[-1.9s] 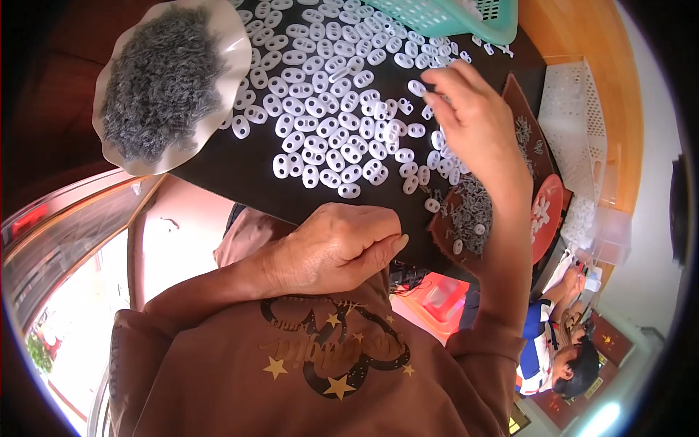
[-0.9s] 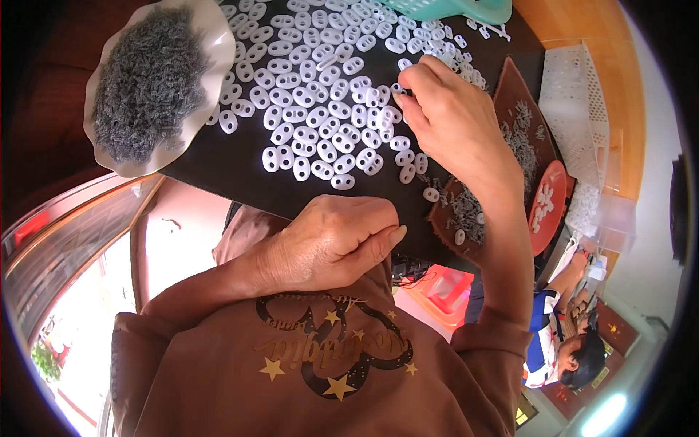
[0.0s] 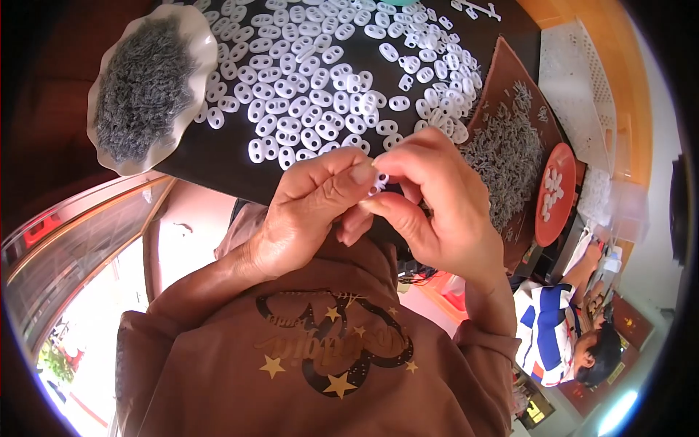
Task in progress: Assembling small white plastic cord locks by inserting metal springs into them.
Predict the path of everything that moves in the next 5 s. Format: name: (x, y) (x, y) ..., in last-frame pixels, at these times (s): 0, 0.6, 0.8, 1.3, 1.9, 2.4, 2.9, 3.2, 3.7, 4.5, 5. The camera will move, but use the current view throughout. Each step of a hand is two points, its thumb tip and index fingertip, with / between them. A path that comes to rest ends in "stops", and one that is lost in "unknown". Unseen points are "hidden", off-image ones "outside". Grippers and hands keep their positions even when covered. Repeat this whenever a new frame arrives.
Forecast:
white cord lock plunger: (378, 181) (388, 188) (391, 190) (385, 209) (385, 209) (384, 209) (384, 208) (384, 209) (385, 209) hidden hidden
left hand: (351, 158)/(367, 193) (377, 193)/(380, 202) (384, 201)/(382, 209) (369, 206)/(356, 221) (370, 208)/(362, 218) stops
right hand: (369, 196)/(385, 166) (391, 187)/(405, 181) (404, 197)/(411, 188) (517, 102)/(520, 101) (521, 83)/(520, 80) (521, 87)/(521, 85) (528, 90)/(525, 86) (524, 90)/(526, 88) (522, 87)/(522, 83) (510, 80)/(513, 77) (513, 80)/(514, 78)

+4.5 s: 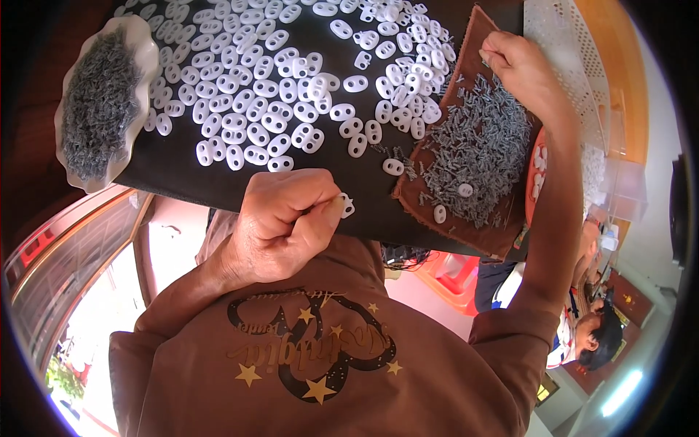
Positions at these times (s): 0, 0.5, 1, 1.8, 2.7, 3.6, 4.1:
white cord lock plunger: hidden hidden (346, 206) (346, 205) (329, 179) stops
right hand: (491, 53)/(494, 50) (494, 53)/(495, 52) (490, 51)/(496, 49) (457, 36)/(461, 29) (404, 120)/(408, 116) (345, 160)/(341, 150) (338, 159)/(344, 158)

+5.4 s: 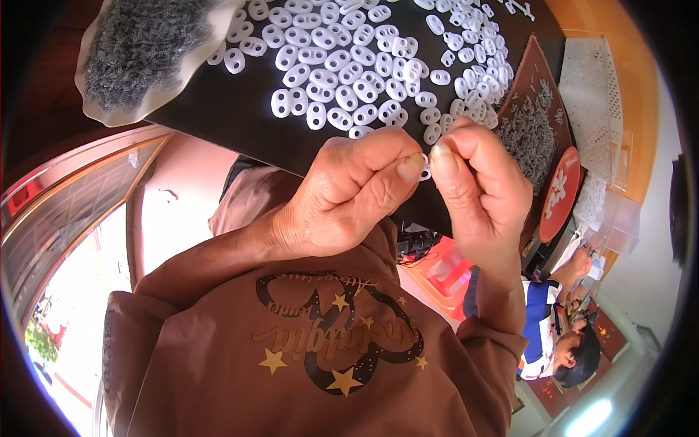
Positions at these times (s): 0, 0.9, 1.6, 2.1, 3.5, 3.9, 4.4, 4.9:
white oval cord lock shell: (435, 24) (435, 24) (433, 20) (434, 22) (447, 166) (440, 168) (434, 161) (438, 152)
left hand: (412, 165)/(418, 181) (412, 164)/(417, 181) (413, 159)/(416, 173) (408, 161)/(416, 171) (409, 167)/(410, 184) (413, 167)/(411, 181) (417, 162)/(412, 180) (414, 149)/(419, 176)
right hand: (433, 152)/(441, 157) (448, 146)/(455, 149) (437, 27)/(450, 19) (436, 33)/(447, 31) (450, 150)/(451, 165) (439, 151)/(450, 169) (431, 148)/(441, 159) (407, 174)/(431, 123)

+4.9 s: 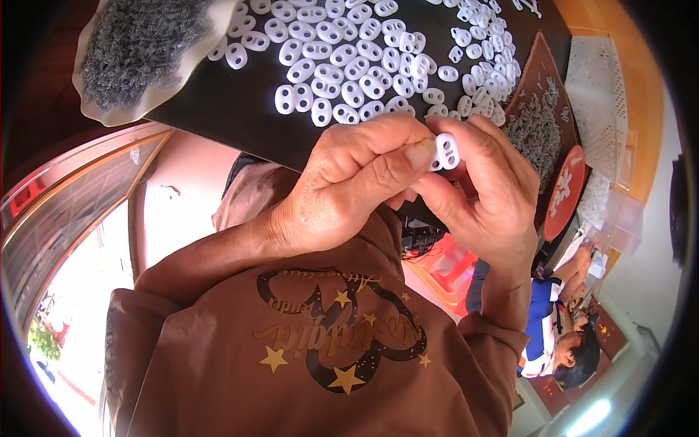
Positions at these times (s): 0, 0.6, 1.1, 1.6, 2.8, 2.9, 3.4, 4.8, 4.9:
white oval cord lock shell: (447, 151) (439, 170) (434, 188) hidden hidden hidden hidden hidden hidden
white cord lock plunger: (455, 54) (455, 54) (455, 54) (455, 54) (455, 54) (455, 54) (476, 66) (471, 76) (468, 119)
left hand: (423, 148)/(427, 175) (425, 149)/(430, 174) (418, 171)/(405, 188) (413, 173)/(393, 189) (434, 188)/(396, 202) (433, 189)/(393, 202) (439, 201)/(404, 204) (444, 166)/(429, 176) (440, 146)/(434, 154)
right hand: (414, 173)/(439, 121) (399, 175)/(429, 127) (412, 185)/(437, 180) (403, 192)/(436, 195) (570, 166)/(564, 167) (518, 130)/(522, 113) (483, 75)/(480, 56) (483, 93)/(487, 87) (481, 137)/(490, 129)

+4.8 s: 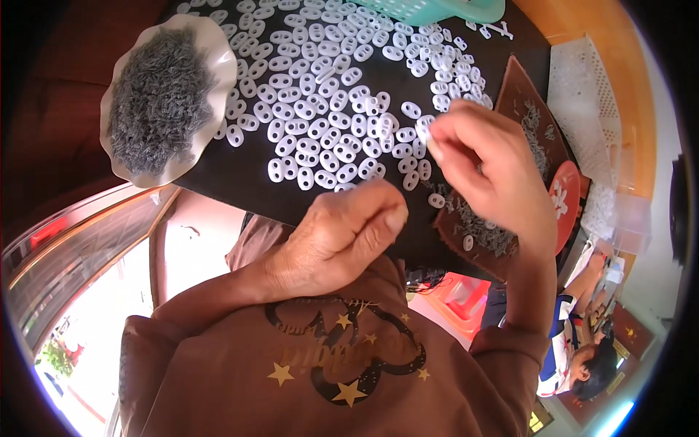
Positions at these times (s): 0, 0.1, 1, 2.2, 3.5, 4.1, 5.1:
white cord lock plunger: (425, 132) (419, 175) hidden (426, 217) (431, 222) (426, 214) (425, 216)
left hand: (404, 216)/(398, 224) (397, 201)/(401, 205) (404, 216)/(407, 216) (418, 216)/(419, 229) (421, 223)/(420, 236) (415, 212)/(417, 228) (411, 207)/(415, 229)
right hand: (441, 144)/(443, 139) (437, 186)/(441, 179) (423, 233)/(438, 236) (510, 161)/(507, 171) (441, 205)/(456, 215) (435, 200)/(444, 209) (431, 205)/(439, 205)

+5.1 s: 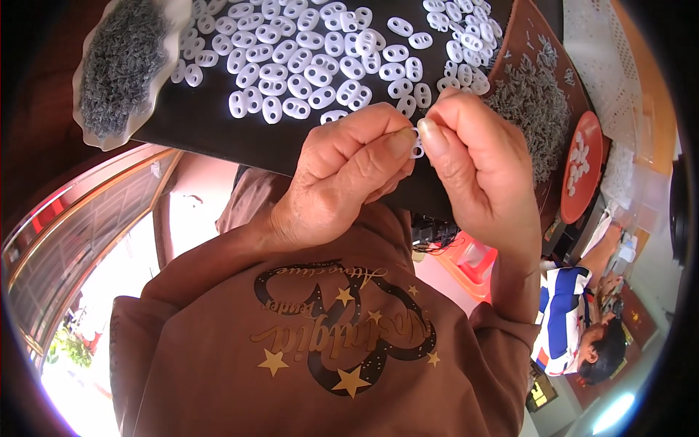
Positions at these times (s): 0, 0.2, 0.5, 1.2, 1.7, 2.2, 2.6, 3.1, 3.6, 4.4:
white cord lock plunger: (417, 144) (419, 147) (421, 148) (395, 139) (394, 138) (389, 140) (391, 140) (386, 142) (386, 142) (368, 126)
small metal spring: hidden hidden (435, 145) (410, 133) (408, 134) (405, 134) (405, 134) (402, 136) (400, 135) (384, 118)
left hand: (398, 134)/(406, 164) (404, 139)/(410, 166) (402, 149)/(412, 168) (378, 142)/(381, 156) (376, 143)/(378, 155) (371, 144)/(376, 156) (373, 145)/(375, 157) (370, 149)/(372, 157) (368, 149)/(370, 157) (338, 127)/(364, 147)
right hand: (425, 130)/(436, 131) (422, 132)/(438, 133) (453, 113)/(457, 116) outside (439, 9)/(439, 5) (433, 11)/outside outside outside outside (378, 102)/(373, 86)

